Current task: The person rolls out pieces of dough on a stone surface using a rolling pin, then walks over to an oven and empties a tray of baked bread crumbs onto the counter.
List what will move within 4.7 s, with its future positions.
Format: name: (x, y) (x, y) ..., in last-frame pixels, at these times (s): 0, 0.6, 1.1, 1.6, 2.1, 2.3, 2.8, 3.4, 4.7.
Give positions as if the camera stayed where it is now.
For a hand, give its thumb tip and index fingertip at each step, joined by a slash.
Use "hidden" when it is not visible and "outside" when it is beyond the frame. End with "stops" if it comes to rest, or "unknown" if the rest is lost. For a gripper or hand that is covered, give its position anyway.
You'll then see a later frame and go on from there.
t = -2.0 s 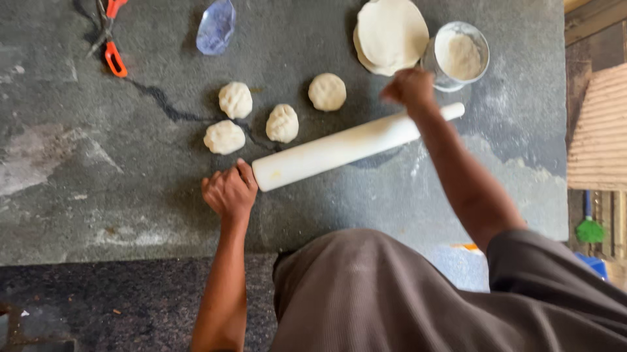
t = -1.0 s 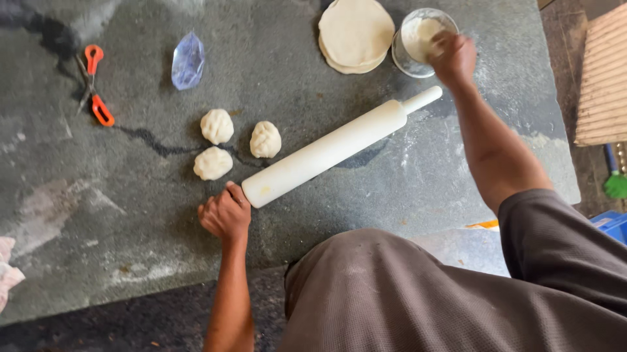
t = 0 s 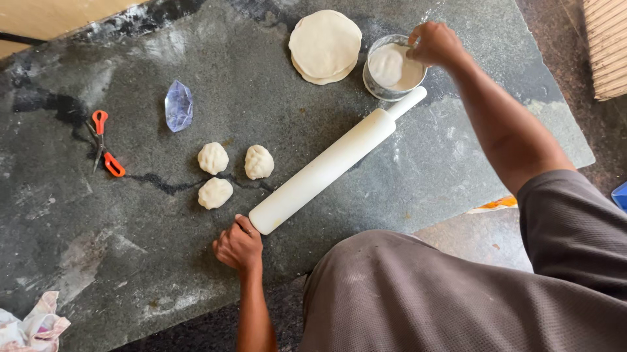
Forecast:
white rolling pin: (322, 171) (327, 174) (328, 169) (330, 172) (340, 190) (350, 214) (342, 201) (348, 214) (309, 225)
piece of dough: (388, 66) (390, 68) (351, 191) stops
left hand: (236, 216)/(245, 236) (241, 224)/(249, 244) (245, 216)/(253, 237) (240, 197)/(239, 215) (244, 210)/(249, 234) (257, 241)/(257, 260) (242, 229)/(250, 253) (250, 250)/(256, 271) (267, 315)/(284, 336)
right hand: (411, 55)/(410, 43) (394, 77)/(389, 56) (382, 130)/(385, 118) (407, 110)/(427, 124) (432, 138)/(441, 145) (433, 148)/(442, 150) (425, 132)/(438, 140) (424, 149)/(438, 160) (347, 177)/(346, 167)

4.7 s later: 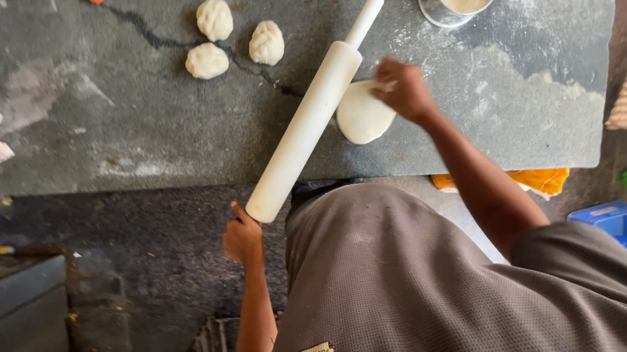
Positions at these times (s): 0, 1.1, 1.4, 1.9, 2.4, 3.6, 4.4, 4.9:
white rolling pin: (305, 131) (310, 157) (298, 144) (302, 153) (360, 145) (347, 107) (356, 137) (300, 119)
piece of dough: (365, 111) (358, 138) stops
left hand: (235, 204)/(244, 228) (216, 203)/(227, 227) (213, 206)/(230, 230) (208, 199)/(215, 222) (251, 153)/(251, 180) (231, 89)/(231, 118) (245, 128)/(236, 150) (214, 170)/(220, 198)
right hand: (371, 90)/(375, 78) (396, 78)/(409, 50) (374, 132)/(400, 97) (386, 83)/(406, 56) (454, 78)/(466, 103) (454, 65)/(464, 90) (455, 92)/(465, 115) (394, 62)/(413, 38)

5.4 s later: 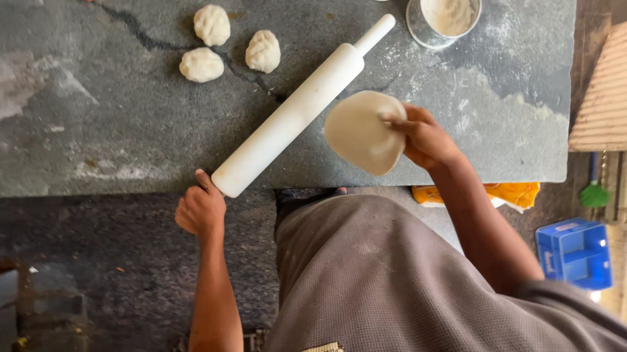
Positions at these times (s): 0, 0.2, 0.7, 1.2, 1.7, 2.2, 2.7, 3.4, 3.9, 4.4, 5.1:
white rolling pin: (288, 120) (290, 121) (306, 154) (349, 137) (348, 154) (342, 87) (347, 149) (356, 177) (291, 126) (264, 114) (250, 121)
piece of dough: (365, 132) (360, 135) (360, 135) (360, 135) (360, 135) (360, 135) (360, 135) (360, 135) (351, 124) (352, 118) outside
left hand: (200, 171)/(210, 202) (203, 171)/(211, 201) (199, 167)/(198, 194) (238, 112)/(233, 146) (238, 134)/(230, 160) (227, 63)/(218, 87) (235, 129)/(230, 153) (249, 172)/(247, 195) (204, 192)/(217, 222) (174, 172)/(184, 199) (164, 184)/(184, 214)
right hand: (388, 118)/(376, 109) (405, 130)/(416, 120) (410, 88)/(421, 111) (449, 113)/(453, 129) (443, 127)/(445, 144) (447, 66)/(452, 74) (442, 120)/(444, 138) (450, 140)/(453, 150) (370, 80)/(384, 66) (373, 81)/(366, 80) (292, 11)/outside

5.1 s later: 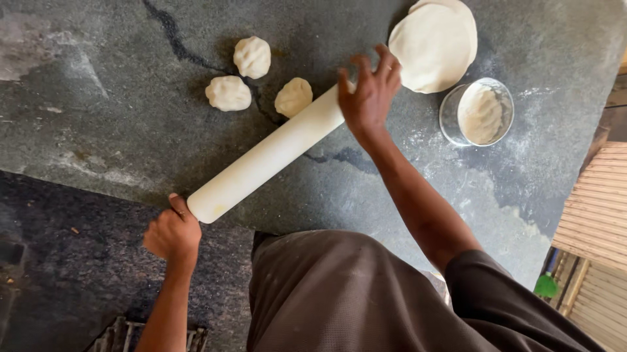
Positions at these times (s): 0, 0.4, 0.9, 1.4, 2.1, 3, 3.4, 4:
white rolling pin: (271, 153) (286, 161) (343, 154) (349, 154) (351, 155) (352, 158) (366, 190) (361, 172)
piece of dough: (293, 98) (294, 111) (484, 90) (486, 91) (485, 163) (373, 179) stops
left hand: (172, 195)/(182, 227) (176, 185)/(181, 212) (243, 136)/(233, 159) (246, 136)/(237, 162) (243, 134)/(238, 161) (254, 130)/(241, 151) (271, 138)/(254, 162) (262, 124)/(248, 146)
right hand: (344, 74)/(354, 60) (298, 107)/(312, 90) (491, 93)/(500, 81) (512, 94)/(519, 75) (487, 163)/(490, 144) (460, 144)/(464, 168) (470, 189)/(465, 203) (464, 173)/(463, 192)

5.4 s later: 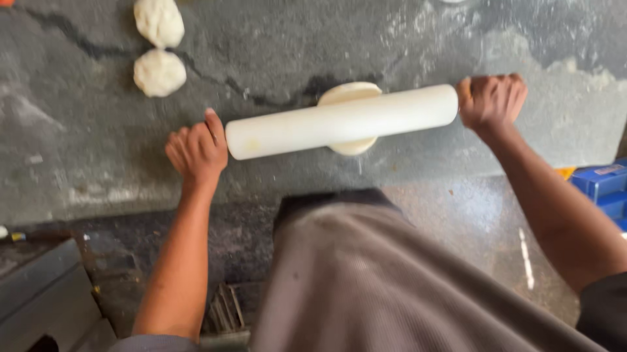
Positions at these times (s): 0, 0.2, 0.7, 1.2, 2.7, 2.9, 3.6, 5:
white rolling pin: (342, 121) (349, 163) (275, 119) (248, 114) (317, 167) (348, 158) (344, 160) (334, 93)
piece of dough: (350, 118) (350, 118) (350, 118) (423, 110) (318, 136) stops
left hand: (209, 112)/(207, 147) (232, 165)/(227, 190) (196, 203)/(215, 223) (177, 200)/(197, 218) (205, 184)/(210, 205) (227, 169)/(231, 192) (223, 144)/(221, 174) (206, 109)/(209, 124)
right hand: (473, 83)/(476, 101) (458, 113)/(466, 129) (356, 74)/(361, 51) (442, 113)/(453, 88) (424, 89)/(450, 113) (458, 82)/(476, 102) (462, 120)/(472, 134) (464, 29)/(475, 45)

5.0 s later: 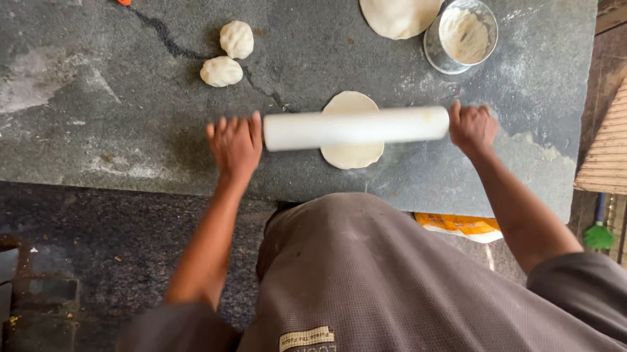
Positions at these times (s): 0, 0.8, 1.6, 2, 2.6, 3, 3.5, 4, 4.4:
white rolling pin: (356, 128) (287, 141) (303, 174) (368, 164) (364, 149) (362, 120) (370, 192) (296, 149) (276, 138)
piece of dough: (352, 130) (347, 139) (364, 147) (364, 147) (364, 147) (364, 147) (364, 147) (364, 147) (357, 142)
left hand: (256, 115)/(248, 132) (200, 190)/(208, 218) (195, 187)/(199, 217) (266, 150)/(260, 177) (265, 125)/(256, 150) (257, 93)/(249, 113) (275, 167)/(260, 189) (213, 204)/(220, 226) (205, 211)/(223, 235)
right hand: (456, 101)/(462, 116) (357, 112)/(365, 109) (392, 114)/(407, 118) (460, 124)/(468, 147) (458, 128)/(465, 148) (465, 105)/(469, 120) (456, 168)/(464, 181) (380, 87)/(389, 66) (358, 122)/(362, 113)

